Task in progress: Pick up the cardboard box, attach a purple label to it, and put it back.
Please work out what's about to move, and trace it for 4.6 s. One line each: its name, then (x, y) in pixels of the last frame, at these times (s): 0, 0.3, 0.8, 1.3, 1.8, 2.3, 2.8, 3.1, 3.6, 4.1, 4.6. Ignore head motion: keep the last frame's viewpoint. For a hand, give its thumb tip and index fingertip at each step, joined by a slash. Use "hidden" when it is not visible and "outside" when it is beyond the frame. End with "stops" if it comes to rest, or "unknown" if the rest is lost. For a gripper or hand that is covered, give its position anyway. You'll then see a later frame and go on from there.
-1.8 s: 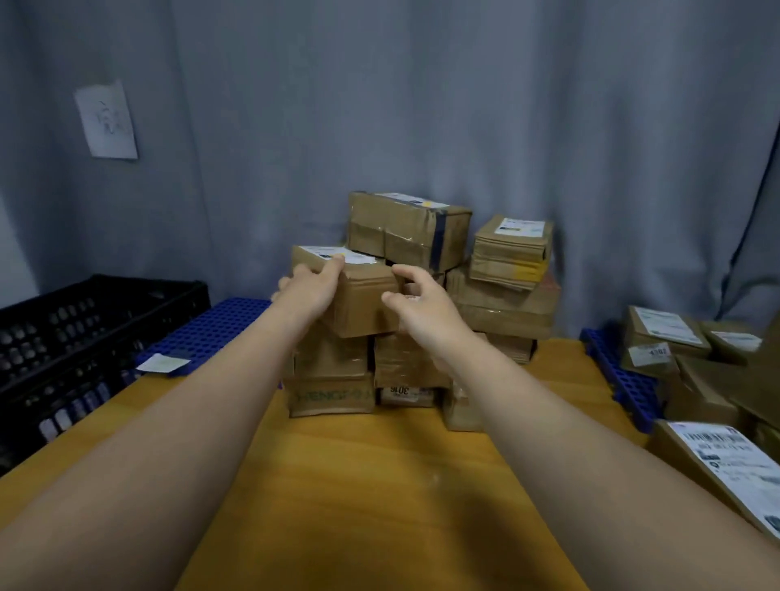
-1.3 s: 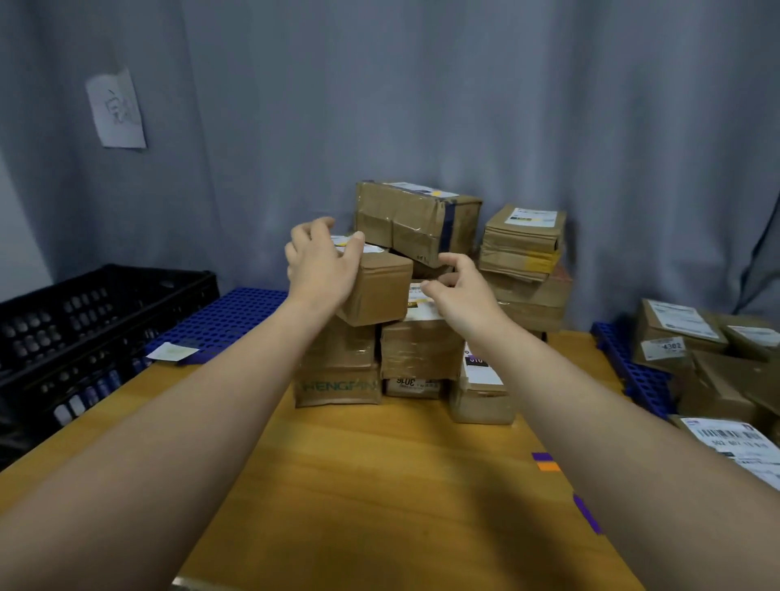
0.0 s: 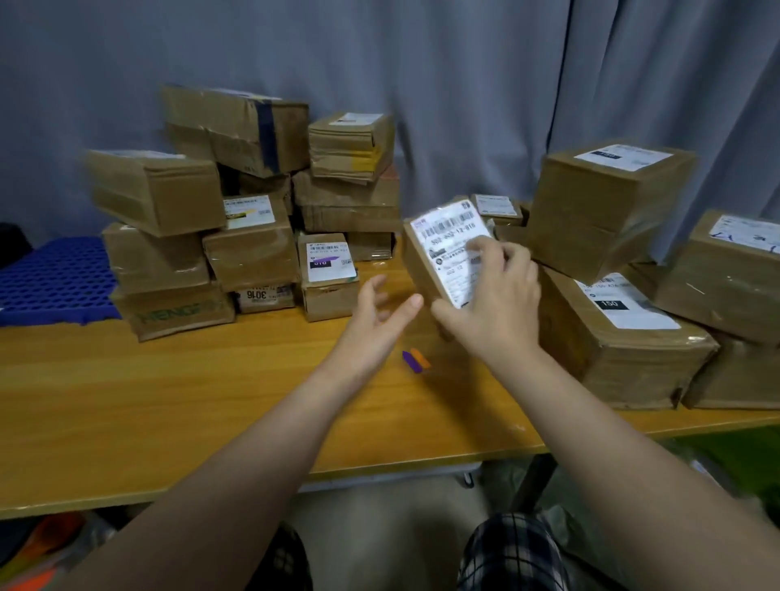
small cardboard box with full-face shipping label: (448, 258) (340, 287) (307, 327) (313, 337) (319, 333) (314, 337) stops
purple and orange sticky label pad: hidden hidden hidden (393, 336) (388, 294) (306, 271) (312, 272) (312, 271) (306, 276) stops
left hand: (420, 296)/(392, 270) (338, 311)/(304, 273) (297, 300)/(288, 302) (301, 309)/(300, 282) (315, 306)/(306, 278) (283, 261)/(285, 252) (299, 262)/(305, 257) (299, 271)/(308, 260) (291, 276)/(298, 266) (291, 272)/(297, 265) (289, 259)/(299, 261)
right hand: (433, 297)/(473, 244) (328, 335)/(363, 275) (322, 299)/(330, 272) (380, 327)/(392, 318) (374, 296)/(382, 289) (309, 262)/(307, 244) (310, 256)/(312, 242) (304, 258)/(311, 239) (301, 267)/(305, 252) (301, 267)/(304, 256) (302, 264)/(305, 267)

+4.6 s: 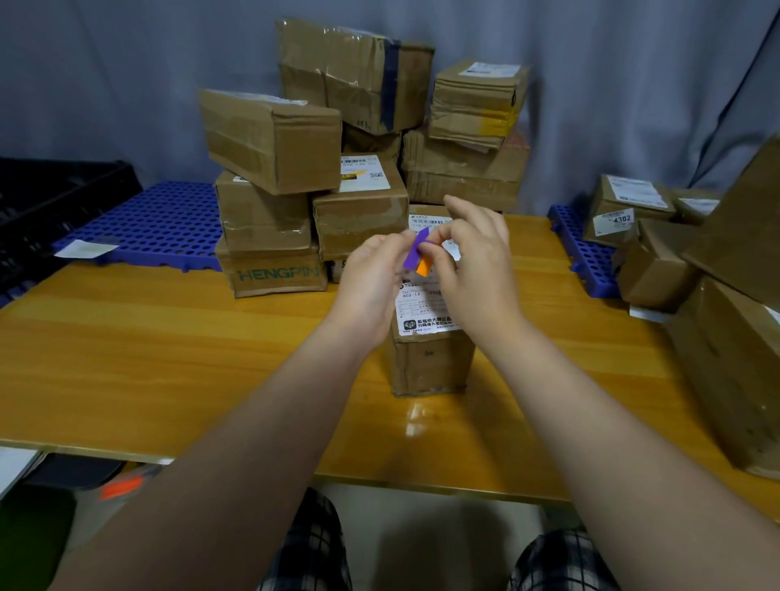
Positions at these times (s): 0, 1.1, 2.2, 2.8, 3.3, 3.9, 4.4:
small cardboard box with full-face shipping label: (431, 329) (431, 324) (437, 316) (442, 314) (448, 313) (446, 318) (440, 315)
purple and orange sticky label pad: (418, 258) (499, 322) hidden hidden hidden hidden hidden
purple arrow label: hidden (502, 306) (424, 311) (428, 311) (430, 321) (436, 313) (432, 311)
left hand: (412, 237)/(422, 240) (428, 285)/(385, 260) (402, 302)/(400, 285) (422, 329)/(404, 286) (433, 325)/(410, 285) (436, 318)/(410, 289) (416, 310)/(402, 288)
right hand: (425, 243)/(427, 248) (513, 313)/(509, 317) (436, 312)/(440, 324) (442, 304)/(445, 313) (435, 314)/(440, 318) (429, 314)/(441, 312) (446, 296)/(478, 294)

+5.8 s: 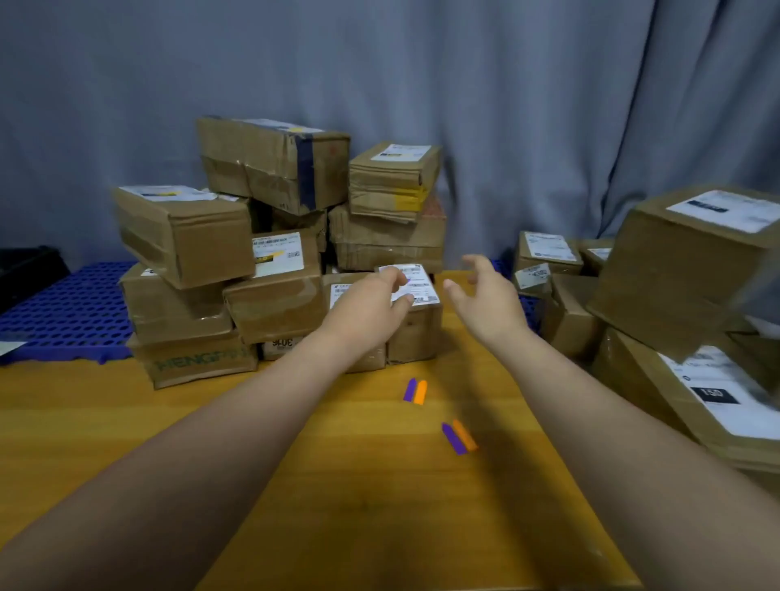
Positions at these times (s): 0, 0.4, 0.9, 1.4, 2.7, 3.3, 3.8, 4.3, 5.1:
large cardboard box with 150 label: (685, 271) (720, 271) (713, 244) (558, 143) (321, 435) (323, 429) (321, 431) (321, 441) (321, 441)
purple and orange sticky label pad: (416, 391) (416, 391) (416, 391) (416, 391) (416, 391) (421, 358) (427, 326) (306, 289) (294, 304)
left hand: (411, 290)/(404, 274) (582, 263)/(568, 249) (665, 184)/(631, 208) (499, 198)/(467, 167) (277, 349)/(273, 315) (319, 333)/(319, 316) (330, 339)/(323, 320) (295, 292)/(307, 292) (274, 300)/(301, 304)
right hand: (446, 277)/(464, 254) (695, 244)/(720, 208) (735, 215)/(772, 205) (550, 201)/(612, 129) (373, 341)/(363, 357) (406, 397)/(420, 388) (416, 330)/(427, 320) (309, 282)/(310, 253) (298, 305)/(278, 279)

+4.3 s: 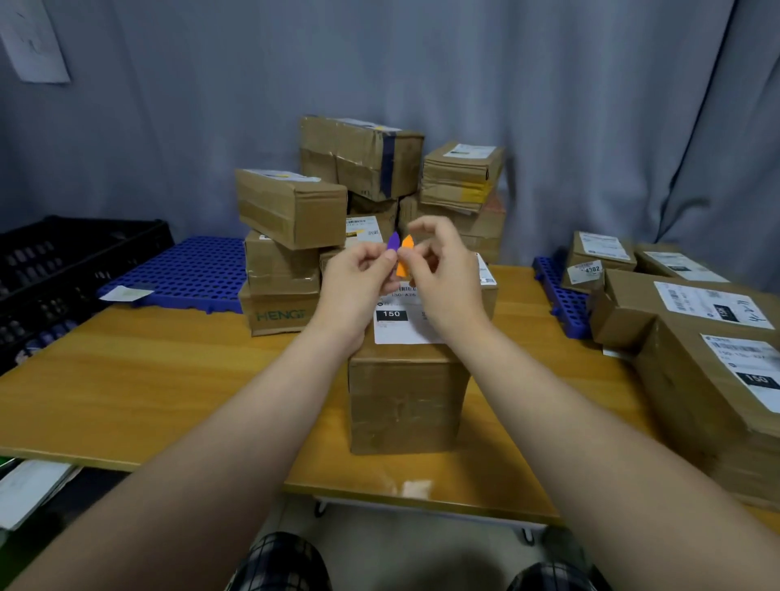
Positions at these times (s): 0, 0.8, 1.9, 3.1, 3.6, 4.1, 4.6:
purple and orange sticky label pad: (400, 251) (389, 262) (396, 276) (394, 274) (390, 256) (379, 254) (423, 269)
purple arrow label: hidden hidden hidden hidden hidden (401, 220) (413, 247)
left hand: (390, 253)/(399, 254) (375, 257)/(399, 260) (380, 259)/(399, 268) (378, 261)/(390, 263) (373, 253)/(390, 259) (363, 244)/(377, 253) (419, 280)/(422, 274)
right hand: (403, 245)/(407, 222) (389, 265)/(375, 244) (385, 255)/(391, 256) (386, 251)/(372, 238) (389, 250)/(387, 242) (413, 218)/(414, 219) (422, 245)/(423, 246)

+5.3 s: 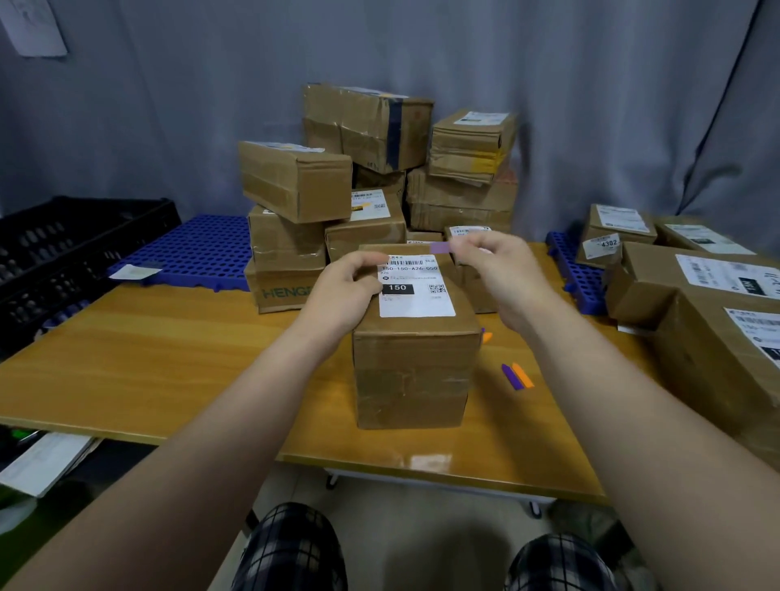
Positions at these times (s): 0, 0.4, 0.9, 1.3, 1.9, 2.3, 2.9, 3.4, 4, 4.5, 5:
large cardboard box with 150 label: (414, 336) (417, 336) (414, 347) (491, 157) outside (363, 36) (367, 20) (356, 33) stops
cardboard box with blue handwriting: hidden hidden hidden hidden hidden hidden hidden outside outside outside (569, 206)
purple arrow label: (440, 247) (400, 289) (405, 296) (491, 151) outside outside outside stops
left hand: (375, 276)/(390, 253) (376, 277)/(388, 254) (387, 285)/(364, 277) (467, 160)/(432, 98) outside outside outside (510, 81)/(510, 67) outside outside (515, 207)/(478, 215)
right hand: (449, 239)/(444, 250) (396, 274)/(417, 264) (412, 288)/(452, 260) (514, 138)/(564, 84) outside outside outside (592, 112)/(600, 106) outside outside (545, 225)/(545, 192)

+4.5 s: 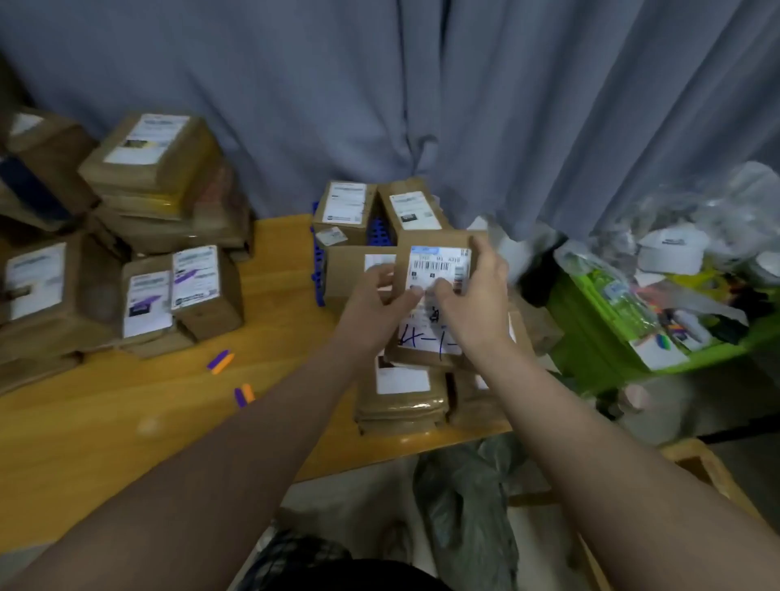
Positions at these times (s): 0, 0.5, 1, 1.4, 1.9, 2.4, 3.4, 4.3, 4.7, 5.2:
cardboard box with blue handwriting: (433, 301) (128, 363) (116, 395) (140, 392) (142, 392) (103, 399) stops
purple and orange sticky label pad: (221, 362) (221, 362) (221, 362) (221, 362) (226, 365) (156, 349) (47, 306) (68, 329) (63, 346) (56, 347)
left hand: (419, 285)/(404, 268) (118, 336)/(100, 335) (108, 373)/(101, 372) (120, 372)/(112, 372) (117, 366)/(110, 373) (76, 354)/(94, 360) (28, 301)/(44, 296) (56, 325)/(59, 326) (52, 324)/(63, 326) (51, 330)/(56, 331)
right hand: (440, 280)/(475, 231) (170, 328)/(175, 282) (154, 361)/(175, 339) (232, 363)/(246, 357) (232, 364)/(248, 340) (152, 328)/(152, 318) (74, 309)/(57, 284) (67, 332)/(67, 325) (46, 327)/(74, 330) (53, 319)/(48, 324)

